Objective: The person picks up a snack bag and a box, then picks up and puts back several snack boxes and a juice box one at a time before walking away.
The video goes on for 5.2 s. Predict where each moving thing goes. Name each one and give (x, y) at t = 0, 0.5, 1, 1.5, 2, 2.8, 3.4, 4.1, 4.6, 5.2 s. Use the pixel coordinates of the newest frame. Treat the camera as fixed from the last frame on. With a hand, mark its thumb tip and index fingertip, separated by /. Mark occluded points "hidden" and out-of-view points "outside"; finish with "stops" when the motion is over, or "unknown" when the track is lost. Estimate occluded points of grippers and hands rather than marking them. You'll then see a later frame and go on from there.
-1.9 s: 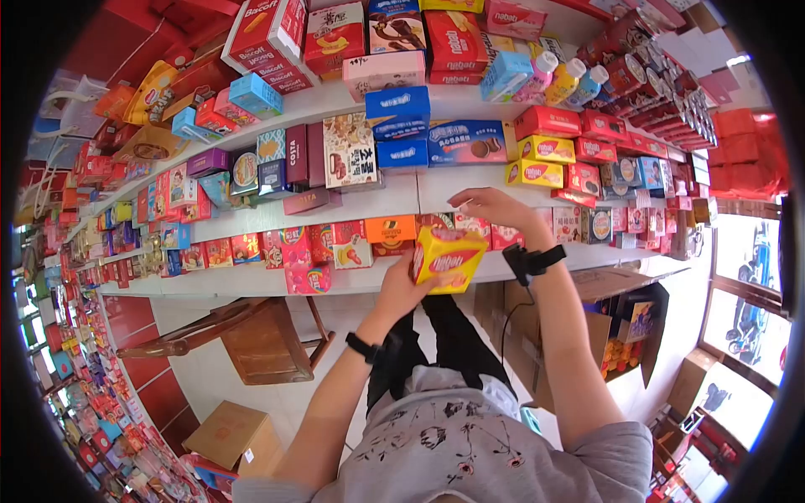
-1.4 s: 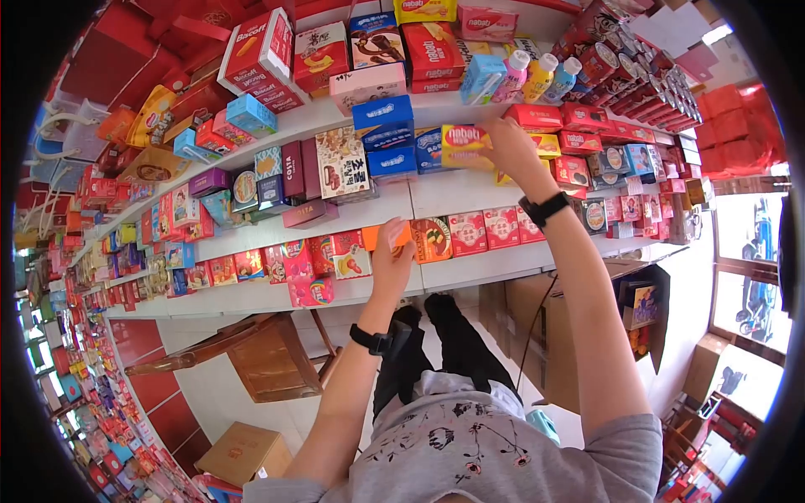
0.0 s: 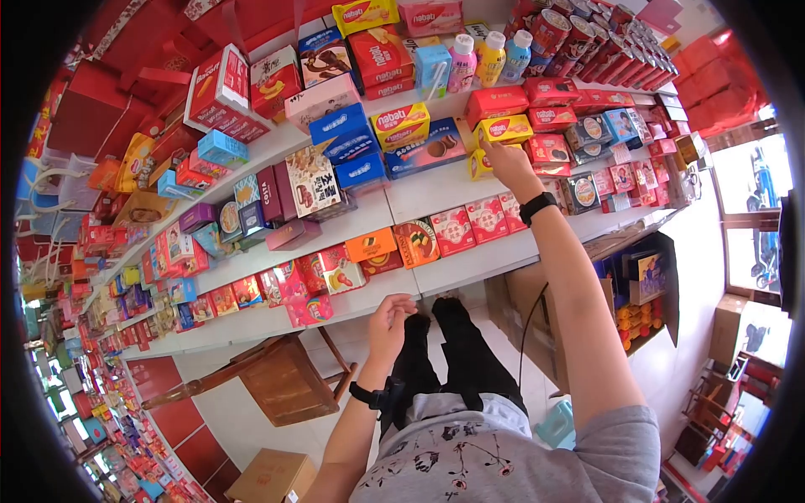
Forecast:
yellow Nabati wafer box: (487, 162) (450, 137) (443, 129) (443, 130) (447, 130) (461, 130) (459, 128) (451, 110) stops
yellow Nabati wafer box: (504, 130) (504, 130) (504, 130) (504, 130) (504, 130) (504, 130) (504, 130) (504, 130) (504, 130) (487, 170)
left hand: (401, 307)/(408, 298) (394, 307)/(402, 298) (389, 304)/(397, 296) (418, 186)/(422, 161) (425, 148)/(417, 112) (439, 142)/(430, 113) (436, 139)/(428, 111) (436, 148)/(433, 109) (431, 152)/(433, 117) (452, 195)/(456, 169)
right hand: (496, 168)/(489, 146) (450, 133)/(451, 108) (447, 131)/(439, 106) (449, 134)/(435, 108) (450, 139)/(439, 111) (483, 112)/(482, 90) (477, 128)/(467, 109) (476, 115)/(472, 105) (469, 121)/(470, 103) (501, 170)/(492, 151)

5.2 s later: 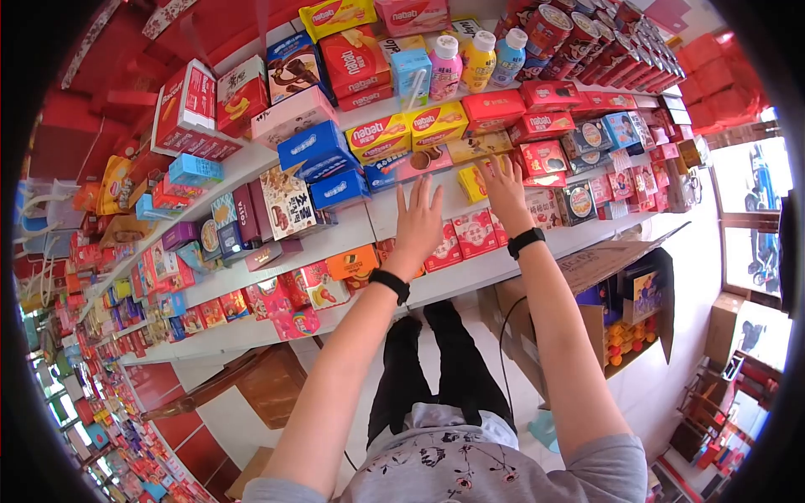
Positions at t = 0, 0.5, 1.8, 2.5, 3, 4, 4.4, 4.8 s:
yellow Nabati wafer box: (474, 184) (443, 225) (440, 238) (423, 218) (377, 164) stops
left hand: (435, 215)/(438, 187) (443, 232)/(425, 214) (435, 250)/(413, 228) (417, 242)/(398, 211) (405, 276)/(388, 252) (476, 196)/(476, 169) (471, 267)/(473, 243) (460, 275)/(462, 251)
right hand: (490, 183)/(480, 162) (462, 222)/(445, 205) (431, 243)/(469, 195) (436, 232)/(425, 199) (390, 175)/(383, 142) (480, 160)/(478, 163) (533, 166)/(579, 150) (527, 173)/(571, 151)

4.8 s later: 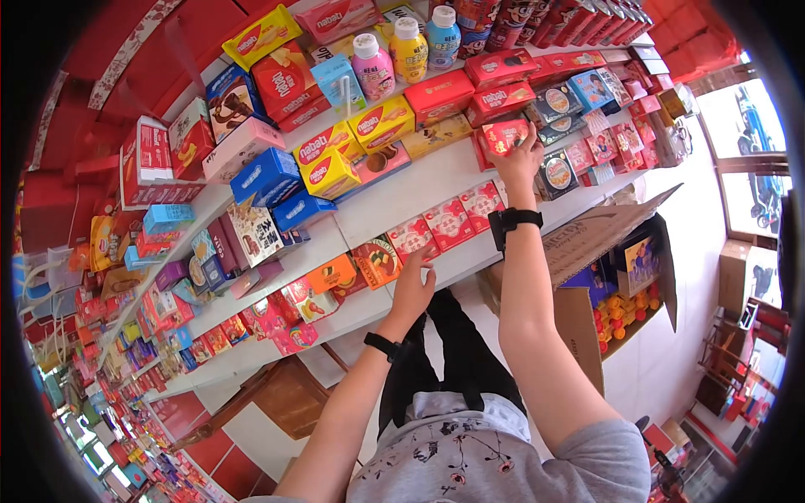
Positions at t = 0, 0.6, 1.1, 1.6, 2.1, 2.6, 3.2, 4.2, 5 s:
red cookie box: (506, 137) (445, 175) (445, 163) (447, 163) (454, 161) (458, 151) stops
red cookie box: (507, 156) (507, 156) (505, 145) (508, 155) (503, 135) stops
left hand: (431, 273)/(430, 249) (430, 192)/(417, 180) (440, 181)/(425, 167) (440, 182)/(425, 164) (447, 181)/(433, 162) (448, 170)/(433, 147) (443, 166)/(429, 144) (323, 328)/(343, 290) outside
right hand: (489, 155)/(534, 123) (435, 202)/(479, 166) (515, 144)/(543, 162) (533, 162)/(534, 164) (524, 139)/(532, 143) (509, 133)/(521, 146) (496, 123)/(511, 133) (355, 399)/(326, 368) (411, 493)/(395, 470)

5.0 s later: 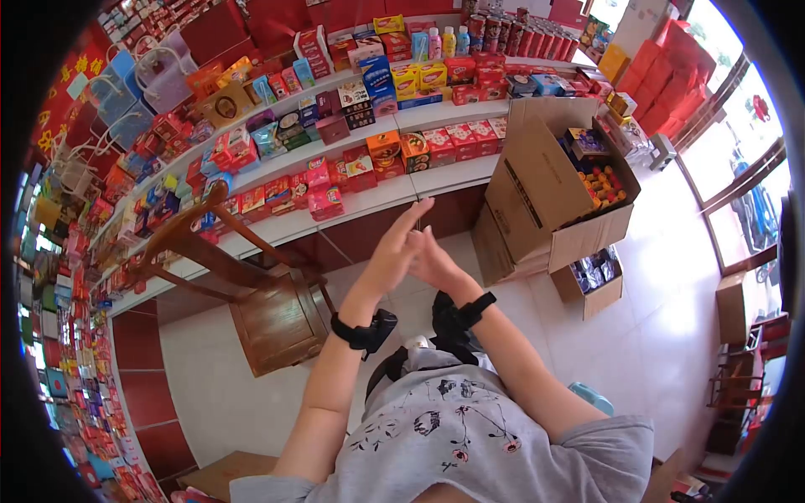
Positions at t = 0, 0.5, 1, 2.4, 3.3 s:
left hand: (423, 233)/(426, 201) (438, 252)/(454, 242) (581, 274)/(580, 267) (589, 174)/(588, 176) (684, 253)/(682, 249)
right hand: (418, 230)/(402, 229) (441, 279)/(445, 241) (580, 299)/(574, 284) (614, 215)/(616, 216) (700, 288)/(701, 286)

